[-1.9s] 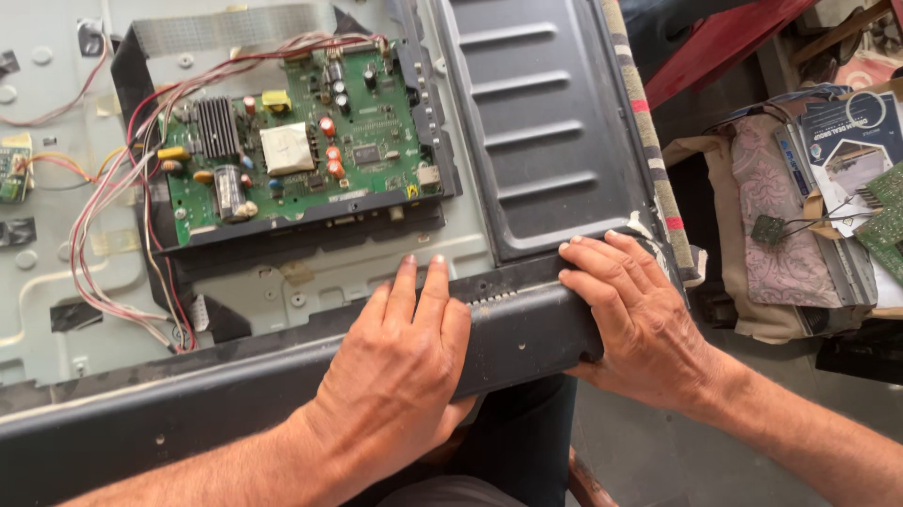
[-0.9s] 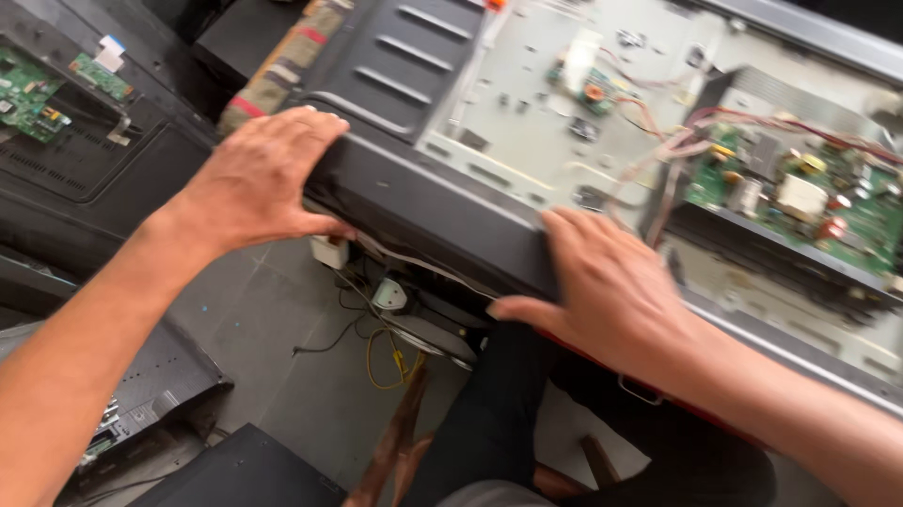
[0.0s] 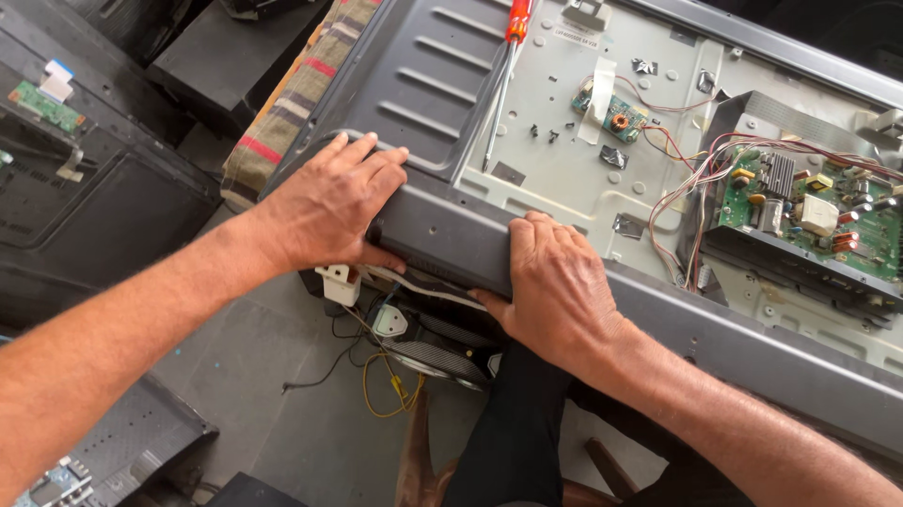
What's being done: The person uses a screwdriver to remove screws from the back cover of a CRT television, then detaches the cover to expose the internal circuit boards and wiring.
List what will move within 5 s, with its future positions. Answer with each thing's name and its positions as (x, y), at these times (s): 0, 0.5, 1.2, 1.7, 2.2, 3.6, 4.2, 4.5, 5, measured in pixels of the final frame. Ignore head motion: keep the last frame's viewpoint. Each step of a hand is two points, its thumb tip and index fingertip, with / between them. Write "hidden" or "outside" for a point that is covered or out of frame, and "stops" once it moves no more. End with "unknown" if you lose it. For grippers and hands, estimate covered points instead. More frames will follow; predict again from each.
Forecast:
long dark grey plastic cover with speaker grilles: (691, 342) (686, 321) (695, 314) (715, 337) (713, 240) outside stops
left hand: (398, 273)/(395, 171) (398, 277)/(394, 181) (372, 269)/(385, 174) (338, 241)/(361, 170) (463, 386)/(461, 349) (505, 118)/(500, 112) (622, 447)/(616, 437) (640, 418)/(632, 399) (654, 345)/(652, 318)
right hand: (482, 298)/(520, 237) (481, 304)/(521, 239) (739, 420)/(777, 315) (835, 444)/(872, 359) outside (806, 337)/(825, 346) (688, 359)/(701, 351) (689, 350)/(697, 343) (715, 342)/(719, 333)

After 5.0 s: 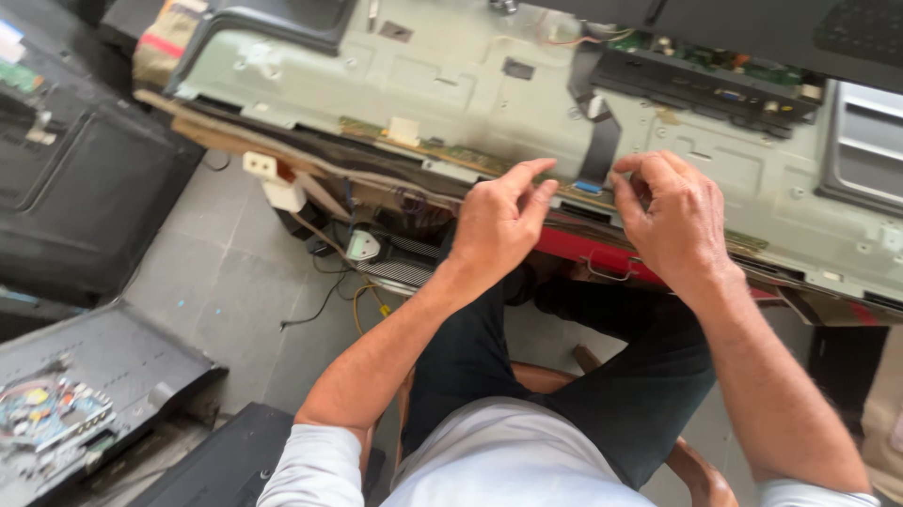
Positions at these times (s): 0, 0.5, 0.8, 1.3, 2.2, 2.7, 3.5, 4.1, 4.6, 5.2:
flat black and white ribbon cable: (602, 121) (603, 125) (603, 133) (600, 125) (644, 128) (621, 129) (610, 128) stops
left hand: (550, 187)/(551, 165) (572, 183)/(569, 183) (571, 186)/(557, 191) (571, 174)/(562, 180) (635, 136)/(633, 121) (622, 132)/(598, 147) (610, 124)/(590, 145) (610, 119)/(591, 141) (614, 120)/(600, 134) (603, 126)/(588, 143)
right hand: (617, 183)/(621, 173) (614, 192)/(617, 182) (590, 191)/(602, 194) (588, 177)/(595, 183) (635, 148)/(624, 154) (659, 150)/(652, 132) (687, 138)/(672, 127) outside outside outside

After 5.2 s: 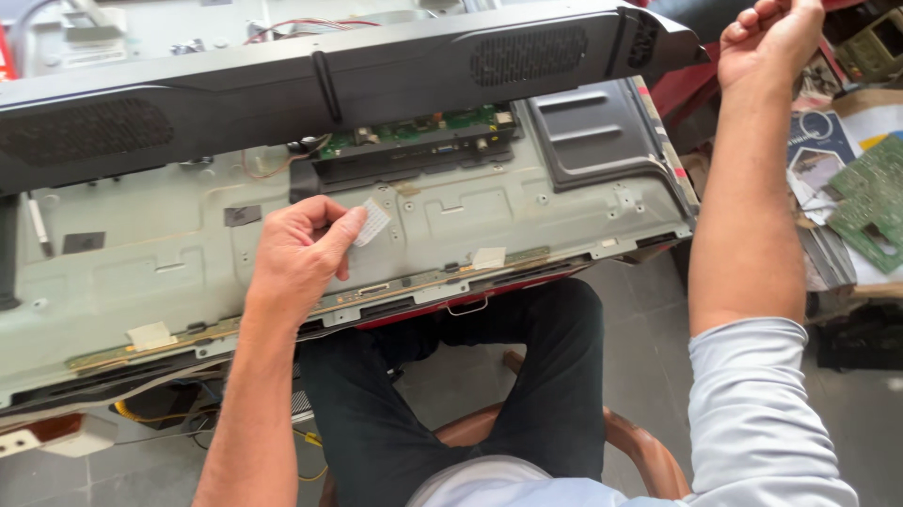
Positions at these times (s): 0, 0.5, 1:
left hand: (361, 213)/(361, 230) (354, 218)/(355, 234) (340, 221)/(343, 233)
right hand: outside outside (781, 6)/(767, 31)

